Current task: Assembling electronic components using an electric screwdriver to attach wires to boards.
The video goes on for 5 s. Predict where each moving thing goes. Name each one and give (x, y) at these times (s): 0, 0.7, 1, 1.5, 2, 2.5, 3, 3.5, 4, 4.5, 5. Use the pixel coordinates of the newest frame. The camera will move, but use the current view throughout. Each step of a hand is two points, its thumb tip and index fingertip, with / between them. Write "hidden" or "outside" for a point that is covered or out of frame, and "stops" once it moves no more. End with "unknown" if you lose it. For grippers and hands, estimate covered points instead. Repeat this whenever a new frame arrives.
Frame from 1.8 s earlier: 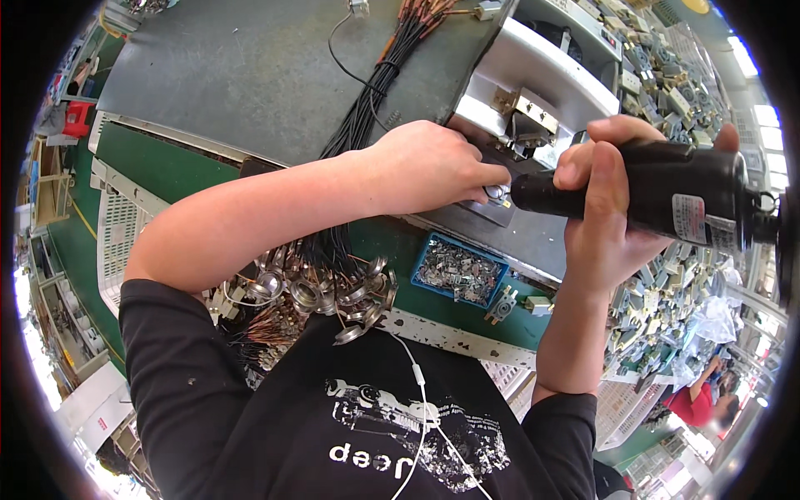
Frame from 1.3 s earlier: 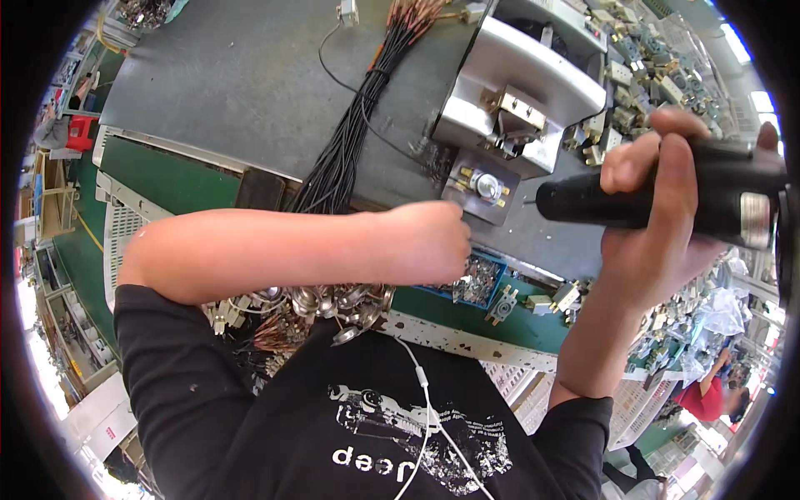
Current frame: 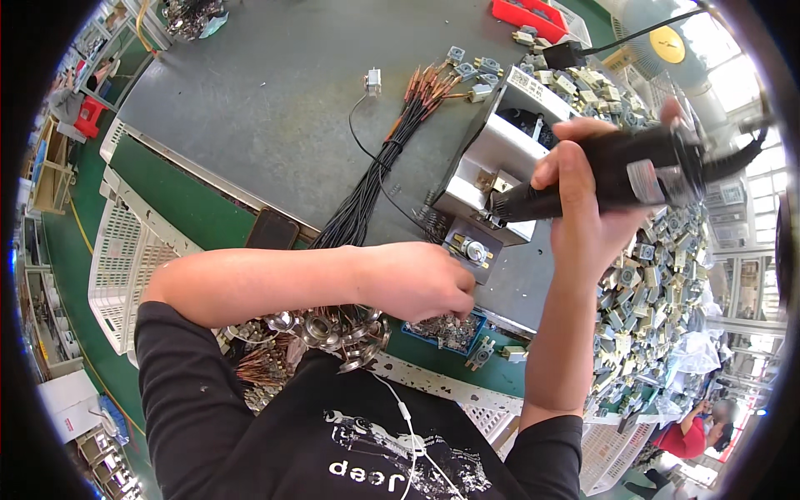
black electric screwdriver: (606, 172) (627, 242) (620, 231) (615, 230) (575, 202) (570, 185) (554, 204) (643, 229) (613, 190) stops
cream thermostat with metal cap and black lead: (471, 249) (471, 249) (471, 249) (471, 249) (471, 249) (471, 249) (471, 249) (480, 257) (395, 93) (307, 88) (307, 88)
cream and grey thermostat housing: hidden hidden hidden hidden hidden hidden hidden hidden hidden (598, 272) (530, 287)
left hand: (448, 313)/(455, 309) (460, 262)/(457, 247) (457, 261)/(453, 248) (446, 257)/(447, 248) (444, 254)/(452, 252) (455, 253)/(452, 235) (455, 254)/(452, 236) (455, 267)/(478, 250) (399, 155)/(410, 112) (392, 196)/(400, 181) (422, 246)/(439, 227)
right hand: (568, 143)/(660, 103) (596, 198)/(705, 183) (579, 191)/(689, 179) (562, 189)/(681, 174) (518, 175)/(636, 142) (515, 170)/(607, 108) (492, 185)/(610, 128) (601, 193)/(692, 156) (625, 245)/(646, 231) (585, 279)/(610, 253) (521, 304)/(536, 270)

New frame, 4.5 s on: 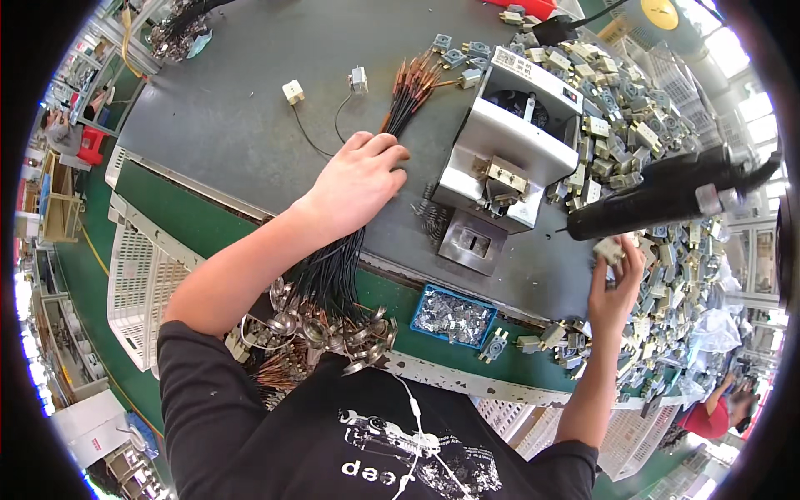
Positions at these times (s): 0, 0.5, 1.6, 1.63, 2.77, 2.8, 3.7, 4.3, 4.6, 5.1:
cream and grey thermostat housing: (609, 250) (534, 273) (475, 240) stops
round metal cap with black lead: hidden hidden hidden hidden hidden hidden (502, 305) (496, 280) (508, 264) (484, 273)
left hand: (387, 191)/(393, 176) (419, 239)/(434, 218) (353, 203)/(360, 191) (349, 221)/(357, 211) (438, 227)/(456, 212) (442, 231)/(460, 217) (466, 267)/(475, 250) (439, 265)/(444, 253) (446, 267)/(441, 252) (441, 262)/(440, 253)
right hand: (596, 258)/(620, 229) (528, 291)/(540, 255) (414, 295)/(412, 279) (420, 283)/(417, 267) (497, 275)/(493, 257) (492, 280)/(487, 262) (488, 313)/(498, 284) (501, 282)/(484, 258) (508, 271)/(499, 245) (494, 263)/(482, 255)

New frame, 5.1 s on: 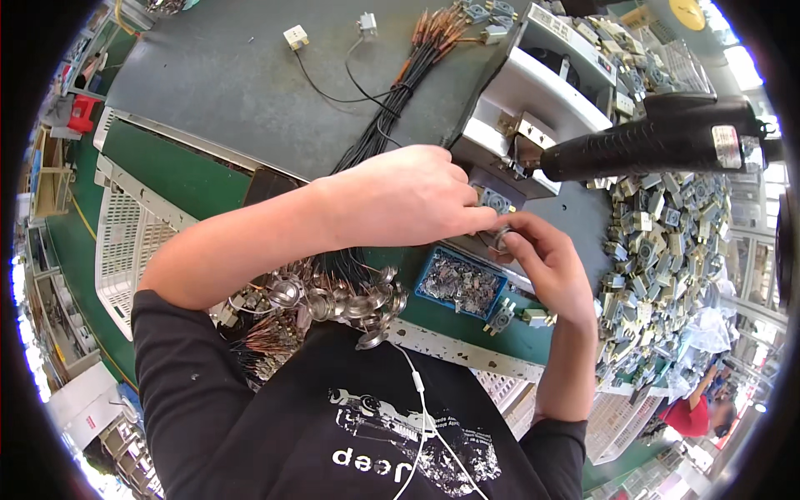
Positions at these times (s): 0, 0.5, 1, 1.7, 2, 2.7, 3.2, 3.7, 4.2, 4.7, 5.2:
black electric screwdriver: (656, 142) (656, 142) (656, 142) (658, 132) (683, 224) (671, 170) (657, 152) (657, 147) (653, 210) (637, 211) (631, 211)
round metal cap with black lead: (502, 241) (505, 243) (502, 237) (513, 208) (496, 203) stops
left hand: (457, 224)/(457, 214) (469, 247)/(456, 223) (472, 250)/(456, 226) (481, 221)/(508, 199) (476, 213)/(489, 192) (476, 215)/(492, 195) (477, 216)/(492, 197) (474, 215)/(492, 196) (479, 214)/(490, 192) (476, 215)/(487, 192) (477, 214)/(479, 193)
right hand: (513, 231)/(499, 221) (498, 257)/(511, 224) (489, 259)/(494, 225) (646, 119)/(699, 90) (725, 196)/(755, 148) (674, 111)/(733, 120) (643, 85)/(734, 116) (621, 79)/(726, 96) (636, 159)/(732, 170) (620, 166)/(702, 159) (589, 165)/(623, 147)

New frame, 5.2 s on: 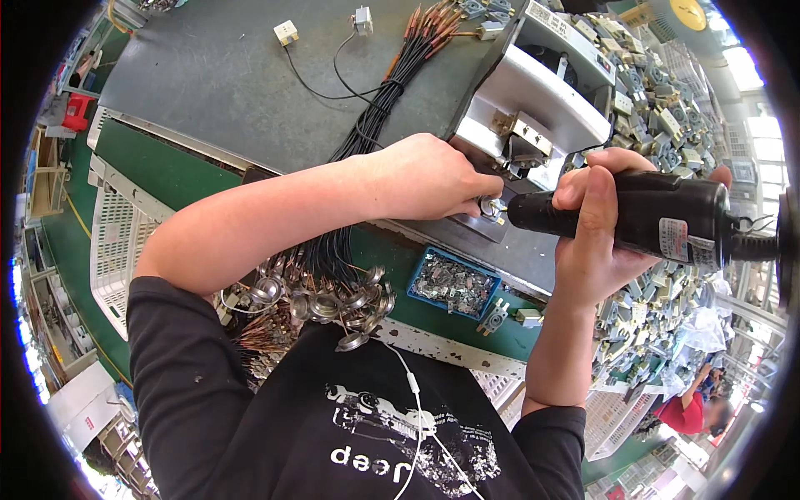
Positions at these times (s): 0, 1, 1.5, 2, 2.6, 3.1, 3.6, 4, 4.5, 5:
black electric screwdriver: (628, 216) (676, 219) (660, 181) (651, 105) (646, 192) (615, 152) (598, 157) (649, 203) (690, 176) (690, 176)
cream and grey thermostat housing: (491, 209) (491, 209) (491, 209) (491, 209) (491, 209) (491, 209) (491, 209) (491, 209) (485, 224) (282, 35)
left hand: (470, 214)/(473, 193) (440, 292)/(443, 285) (445, 287)/(463, 284) (472, 186)/(472, 176) (459, 213)/(464, 203) (458, 209)/(465, 201) (465, 212)/(458, 189) (462, 216)/(473, 189) (457, 227)/(484, 211) (409, 157)/(418, 146)
right hand: (585, 168)/(622, 151) (713, 182)/(719, 141) (664, 127)/(748, 156) (604, 51)/(719, 57) (596, 134)/(721, 135) (541, 112)/(687, 86) (521, 123)/(674, 86) (606, 146)/(715, 126) (685, 162)/(749, 195) (573, 209)/(574, 175)

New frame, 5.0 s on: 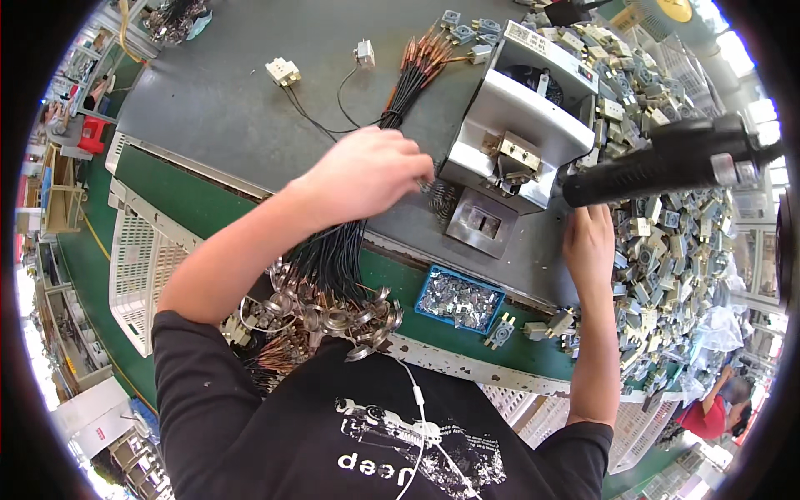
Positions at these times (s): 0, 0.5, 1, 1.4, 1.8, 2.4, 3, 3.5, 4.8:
cream and grey thermostat housing: hidden hidden (593, 201) (567, 251) (493, 225) stops
small coil springs: (438, 196) (438, 196) (429, 197) (435, 198) (429, 188) (434, 192) (446, 190) (451, 198) (457, 190)
left hand: (412, 183)/(419, 171) (419, 198)/(427, 185) (419, 203)/(423, 190) (422, 203)/(425, 190) (421, 201)/(425, 188) (424, 206)/(426, 189) (439, 188)/(447, 171) (437, 204)/(444, 186) (438, 193)/(443, 178)
right hand: (575, 221)/(574, 188) (579, 211)/(591, 198) (586, 205)/(600, 199) (593, 249)/(566, 238) (510, 226)/(512, 216) (493, 243)/(505, 221) (454, 203)/(459, 181) (456, 213)/(462, 195) (455, 210)/(464, 206)

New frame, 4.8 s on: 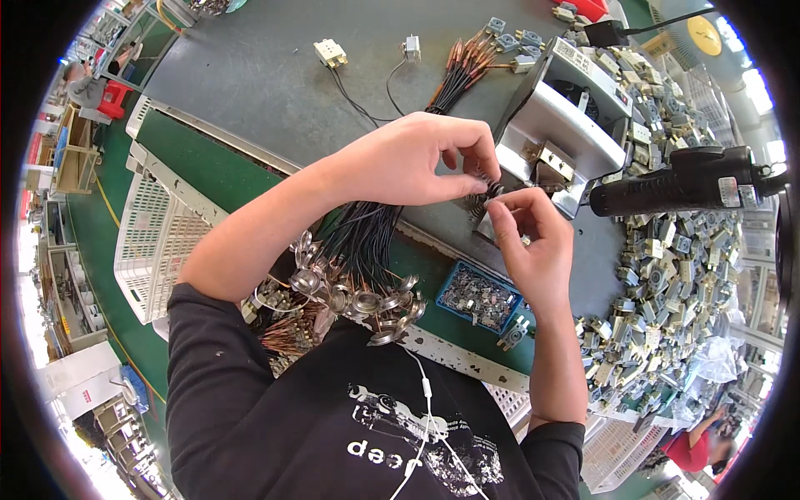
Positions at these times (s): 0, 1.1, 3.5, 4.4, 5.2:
round metal cap with black lead: hidden hidden (540, 260) (543, 264) (516, 269)
left hand: (479, 190)/(484, 175) (421, 199)/(427, 182) (499, 258)/(486, 240) (489, 259)/(481, 242) (482, 271)/(466, 249)
right hand: (489, 209)/(498, 206) (491, 311)/(502, 286) (536, 267)/(534, 239) (539, 274)/(547, 247) (510, 283)/(521, 254)

